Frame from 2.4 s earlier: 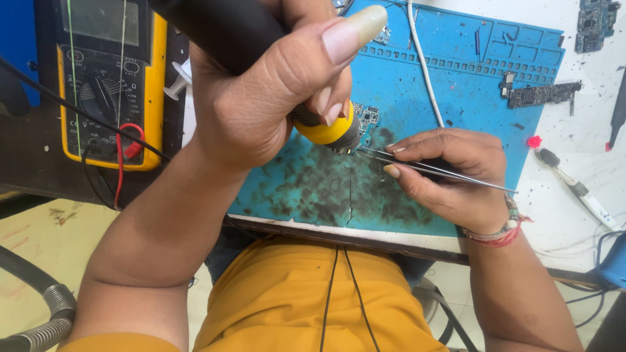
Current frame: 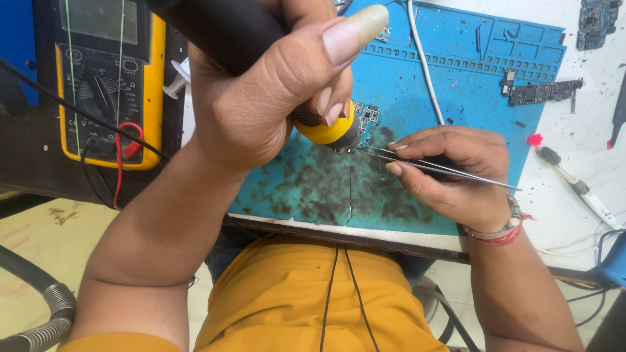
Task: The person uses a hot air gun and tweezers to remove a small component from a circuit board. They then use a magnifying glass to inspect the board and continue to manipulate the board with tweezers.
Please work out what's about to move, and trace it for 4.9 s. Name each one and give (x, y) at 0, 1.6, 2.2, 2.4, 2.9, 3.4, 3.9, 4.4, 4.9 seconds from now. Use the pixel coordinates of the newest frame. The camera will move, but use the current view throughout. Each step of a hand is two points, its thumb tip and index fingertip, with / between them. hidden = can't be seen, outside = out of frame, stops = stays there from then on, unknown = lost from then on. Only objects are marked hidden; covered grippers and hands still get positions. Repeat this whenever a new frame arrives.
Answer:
black and yellow hot air gun: (251, 49) (252, 49) (252, 49) (254, 50) (255, 50) (254, 49) (250, 47) (252, 49) (66, 19)
silver metal tweezers: (439, 168) (440, 168) (440, 168) (441, 169) (441, 168) (440, 168) (451, 166) (522, 133) (490, 142)
left hand: (342, 37)/(333, 80) (345, 33)/(332, 81) (341, 35)/(329, 83) (343, 35)/(330, 83) (348, 37)/(334, 80) (340, 36)/(328, 83) (339, 36)/(333, 74) (340, 39)/(326, 79) outside
right hand: (395, 166)/(401, 153) (394, 166)/(403, 152) (396, 165)/(403, 151) (396, 165)/(402, 152) (396, 165)/(402, 152) (395, 165)/(402, 151) (401, 161)/(410, 148) (491, 110)/(503, 105) (463, 118)/(465, 103)

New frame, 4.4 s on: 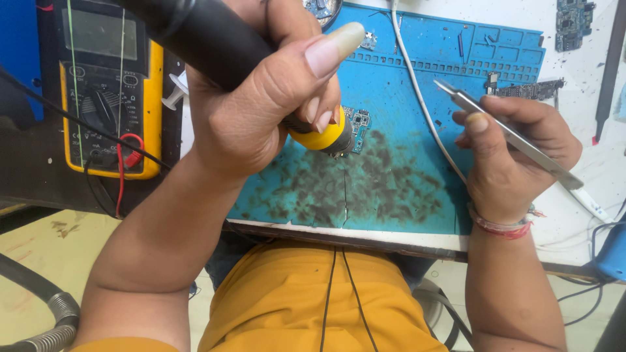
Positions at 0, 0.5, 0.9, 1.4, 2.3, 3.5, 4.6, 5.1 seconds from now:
black and yellow hot air gun: (238, 61) (70, 40) (11, 63) outside (215, 63) (242, 61) (246, 59) (235, 50)
silver metal tweezers: (509, 133) (475, 141) (325, 124) (276, 78) (467, 127) (495, 146) (465, 168) (415, 172)
white folding magnifying loupe: hidden (261, 29) (261, 29) (336, 67) (439, 120) (424, 141) (425, 149) (373, 162)
left hand: (318, 49)/(309, 86) outside/(0, 23) outside outside (307, 37)/(287, 85) (333, 46)/(305, 95) (338, 43)/(309, 93) (329, 35)/(304, 87)
right hand: (477, 112)/(489, 107) (449, 120)/(450, 105) (305, 118)/(294, 81) (263, 42)/(259, 16) (407, 126)/(464, 110) (458, 138)/(475, 122) (415, 162)/(445, 146) (373, 179)/(400, 155)

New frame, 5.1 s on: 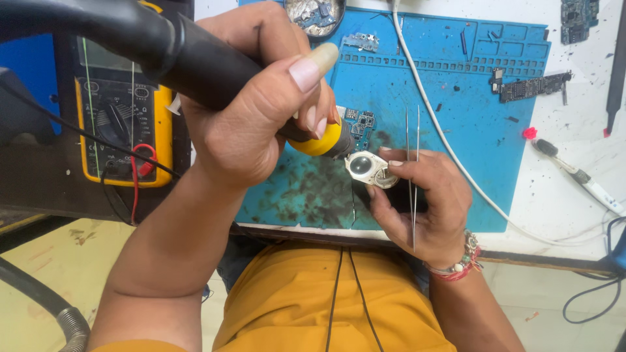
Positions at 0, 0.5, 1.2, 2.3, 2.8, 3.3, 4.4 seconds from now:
black and yellow hot air gun: (223, 78) (217, 74) (217, 72) (217, 70) (235, 75) (248, 82) (253, 82)
white folding magnifying loupe: (372, 169) (370, 165) (368, 166) (364, 181) (367, 181) (368, 173) (369, 167)
left hand: (313, 59)/(292, 107) (301, 54)/(293, 102) (294, 57)/(294, 94) (301, 52)/(290, 103) (275, 37)/(287, 84) (277, 58)/(296, 65) (270, 41)/(286, 75)
right hand: (372, 185)/(397, 163) (369, 183)/(396, 159) (368, 183)/(394, 159) (368, 194)/(385, 173) (369, 195)/(389, 174) (368, 188)/(393, 167) (367, 186)/(395, 165)

